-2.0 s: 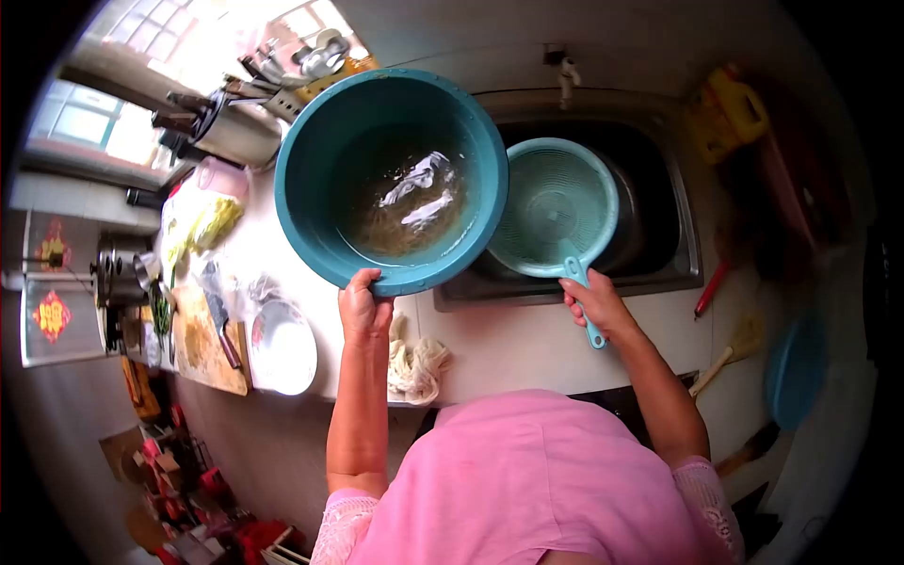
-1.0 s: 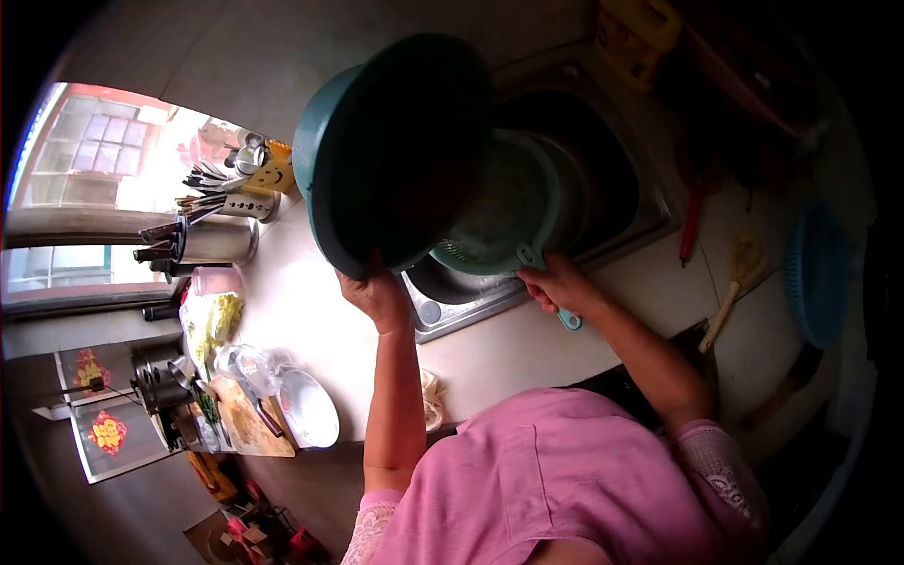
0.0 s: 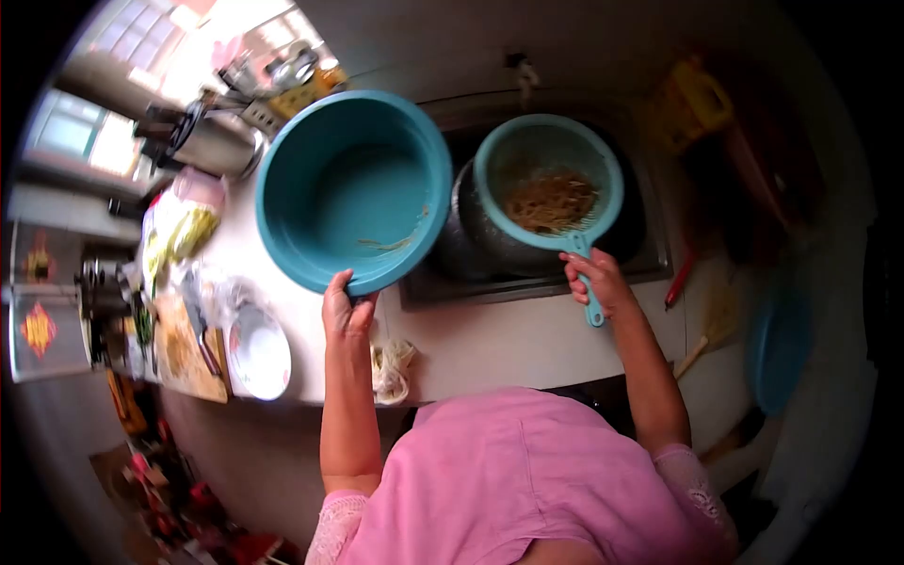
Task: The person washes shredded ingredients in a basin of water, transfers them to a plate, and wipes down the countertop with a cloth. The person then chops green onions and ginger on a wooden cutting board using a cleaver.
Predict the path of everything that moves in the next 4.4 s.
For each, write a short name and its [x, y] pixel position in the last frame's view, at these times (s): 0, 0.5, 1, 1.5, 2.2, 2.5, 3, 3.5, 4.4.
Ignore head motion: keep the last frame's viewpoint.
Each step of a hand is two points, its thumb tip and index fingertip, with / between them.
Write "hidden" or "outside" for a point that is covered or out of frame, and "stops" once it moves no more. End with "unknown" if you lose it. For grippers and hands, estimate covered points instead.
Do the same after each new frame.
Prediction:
teal plastic basin: [355, 192] [355, 217] [410, 187] [427, 206] [458, 189] [481, 199] [503, 176] [514, 164] [505, 161]
light blue strainer with handle: [548, 184] [547, 191] [597, 81] [498, 109] [643, 118] [713, 221] [688, 171] stops
brown shredded ingredients: [551, 203] [554, 211] [608, 105] [416, 205] [450, 188] [473, 195] [492, 176] [505, 163] [501, 161]
left hand: [348, 268]/[351, 262] [338, 283]/[345, 277] [383, 256]/[366, 236] [402, 261]/[392, 242] [414, 247]/[408, 229] [432, 238]/[431, 227] [464, 208]/[451, 194] [473, 196]/[461, 184] [471, 197]/[458, 185]
right hand: [571, 256]/[563, 258] [579, 261]/[569, 258] [577, 230]/[577, 225] [551, 228]/[565, 241] [635, 208]/[630, 217] [698, 283]/[687, 294] [570, 108]/[575, 105] [550, 81]/[556, 76] [534, 76]/[545, 73]

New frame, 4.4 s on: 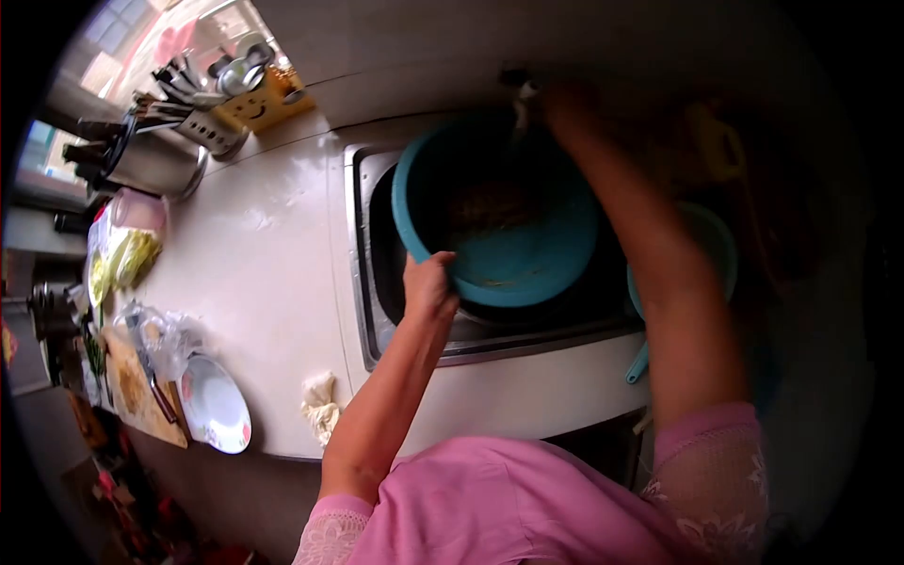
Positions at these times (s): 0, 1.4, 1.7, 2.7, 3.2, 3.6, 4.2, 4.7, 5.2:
teal plastic basin: [494, 209] [506, 207] [506, 210] [505, 217] [503, 221] [503, 210] [500, 212] [495, 234] [375, 274]
brown shredded ingredients: [489, 208] [500, 209] [500, 211] [497, 217] [494, 225] [498, 225] [494, 235] [486, 252] [380, 315]
left hand: [451, 253]/[435, 233] [456, 252]/[445, 233] [456, 254]/[443, 236] [456, 259]/[447, 248] [456, 262]/[448, 253] [453, 253]/[445, 242] [448, 256]/[439, 242] [440, 282]/[440, 272] [323, 362]/[311, 336]
right hand: [534, 100]/[546, 96] [546, 98]/[552, 109] [546, 96]/[554, 109] [549, 97]/[558, 111] [549, 93]/[556, 107] [554, 93]/[559, 88] [557, 87]/[554, 80] [553, 125]/[551, 111] [550, 320]/[532, 305]

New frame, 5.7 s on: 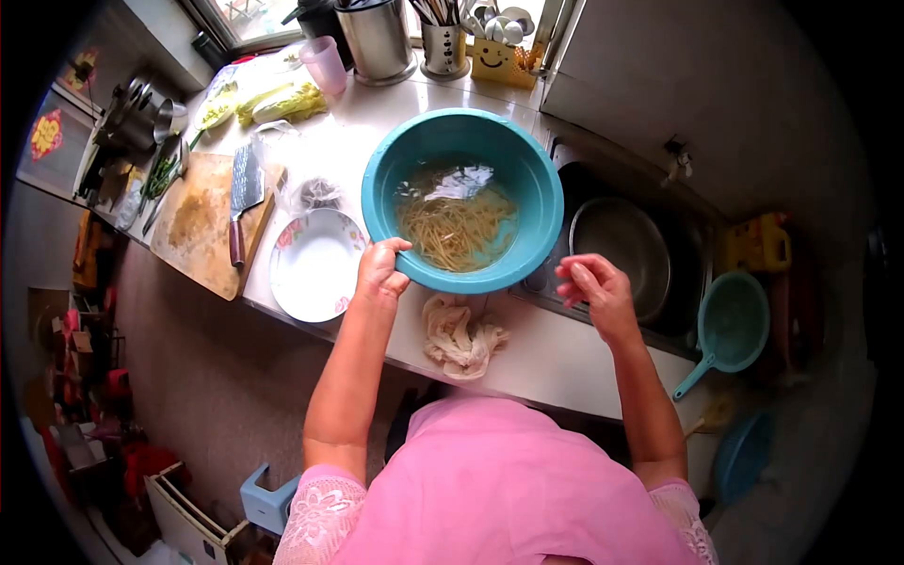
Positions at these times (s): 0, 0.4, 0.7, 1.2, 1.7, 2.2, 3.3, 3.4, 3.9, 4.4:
off-white cloth: [462, 336] [462, 336] [462, 336] [462, 336] [479, 345] [583, 363] [514, 340] stops
clear plastic bag with brown contents: [301, 175] [301, 175] [301, 175] [301, 175] [301, 175] [301, 175] [326, 156] [328, 142] [322, 128] [322, 128]
left hand: [406, 243]/[404, 228] [390, 234]/[359, 216] [388, 237]/[358, 215] [389, 236]/[360, 212] [484, 360]/[477, 309] [582, 371]/[581, 365] [289, 107]/[293, 101] [286, 97]/[289, 90] [293, 171]/[280, 138] [281, 273]/[280, 264]
right hand: [577, 265]/[564, 264] [468, 243]/[456, 229] [472, 227]/[461, 193] [450, 250]/[441, 241] [527, 197]/[519, 196] [617, 282]/[602, 276] [484, 238]/[481, 239] [476, 222]/[474, 224] [411, 228]/[410, 212] [522, 240]/[516, 251]

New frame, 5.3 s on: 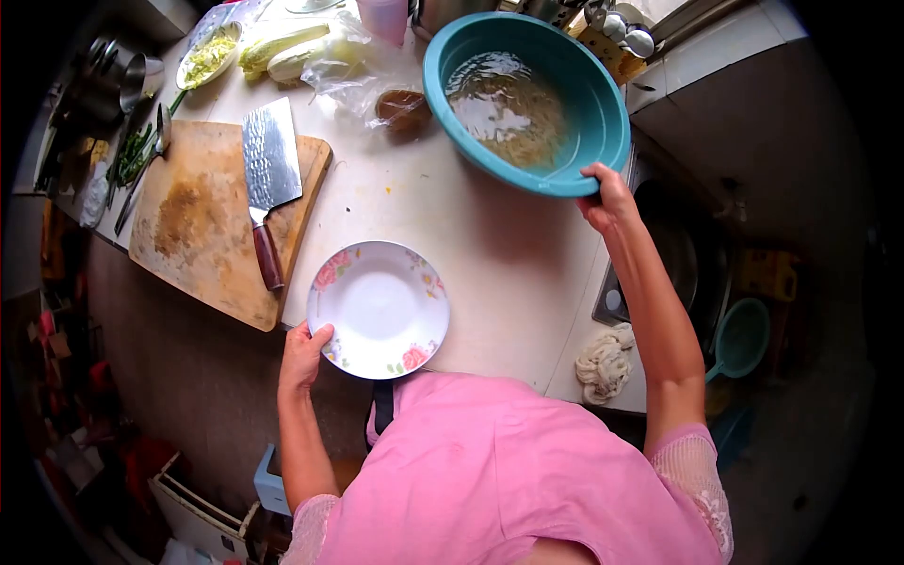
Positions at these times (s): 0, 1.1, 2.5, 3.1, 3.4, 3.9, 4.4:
teal plastic basin: [525, 105] [515, 88] stops
off-white cloth: [605, 363] [469, 313] [363, 264] [477, 247] [532, 240] [553, 352] [628, 393]
white floral plate: [379, 309] [354, 305] [293, 352] [324, 338] [313, 332] [359, 288] [399, 261]
left hand: [330, 327]/[335, 317] [302, 322]/[309, 310] [252, 376]/[256, 360] [286, 359]/[288, 342] [273, 356]/[275, 340] [307, 304]/[311, 291] [351, 278]/[356, 271]
right hand: [583, 166]/[583, 166] [472, 352]/[473, 316] [368, 271]/[356, 257] [583, 114]/[585, 103] [519, 240]/[523, 225] [530, 363]/[538, 350] [622, 282]/[640, 259]

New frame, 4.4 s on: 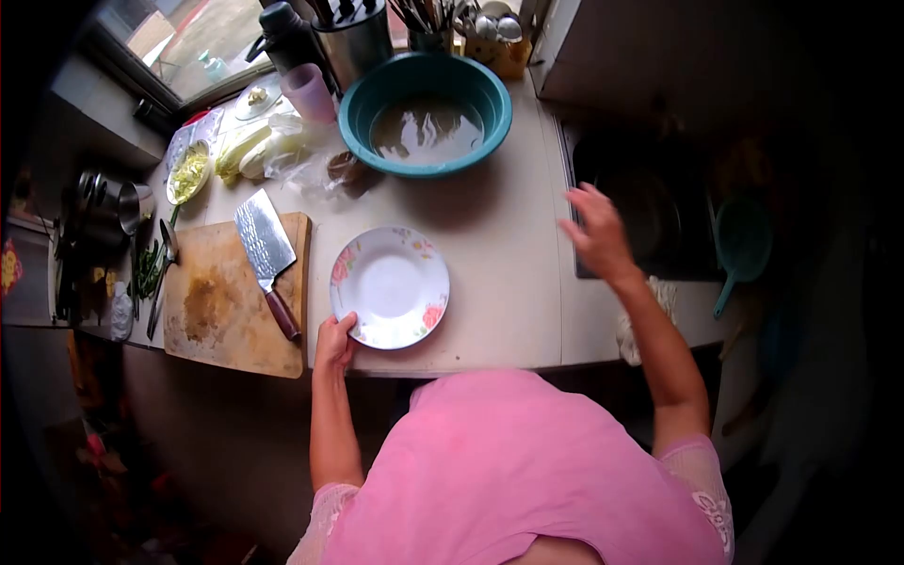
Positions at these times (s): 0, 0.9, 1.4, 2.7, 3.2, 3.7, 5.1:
teal plastic basin: [425, 114] [476, 183] [492, 220] [499, 222] stops
brown shredded ingredients: [425, 131] [473, 204] [483, 235] [489, 243] [495, 240] [494, 220] [492, 234]
left hand: [354, 313]/[357, 307] [342, 301]/[350, 299] [345, 309]/[350, 306] [425, 247]/[435, 228] [425, 248]/[435, 232] stops
right hand: [564, 222]/[569, 196] [537, 255]/[530, 246] [535, 308]/[533, 293] [476, 230]/[472, 223] [507, 212]/[505, 197] [487, 268]/[468, 248] [497, 191]/[498, 172]

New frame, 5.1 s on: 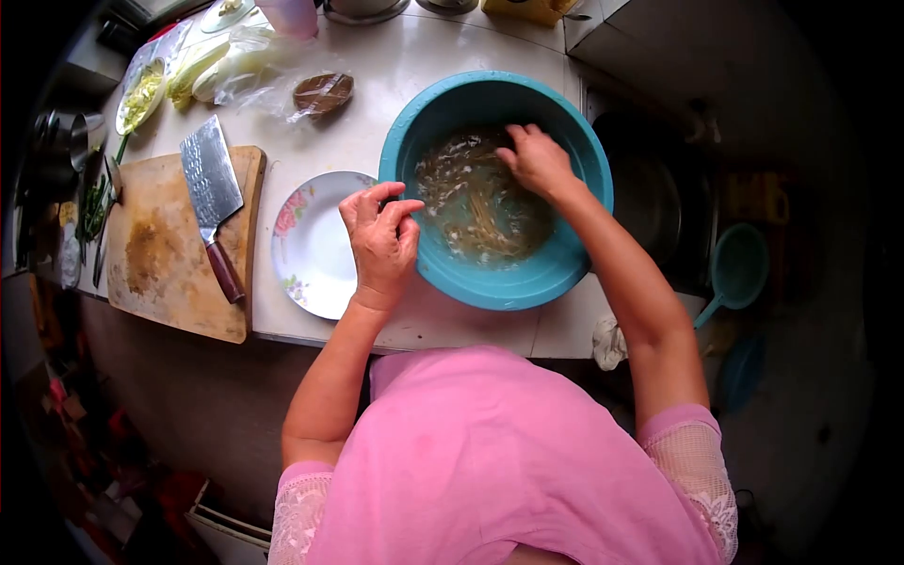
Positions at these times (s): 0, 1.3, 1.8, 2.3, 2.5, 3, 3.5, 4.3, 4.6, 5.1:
brown shredded ingredients: [482, 198] [490, 222] [482, 201] [482, 201] [482, 201] [481, 206] [486, 188] [473, 210] [476, 208] [465, 217]
right hand: [500, 153]/[505, 129] [484, 222]/[477, 225] [525, 181]/[520, 162] [518, 214]/[522, 209] [517, 199]/[520, 196] [490, 166]/[496, 138] [496, 233]/[482, 209] [480, 175]/[484, 162] [488, 164]/[511, 147] [427, 225]/[432, 209]

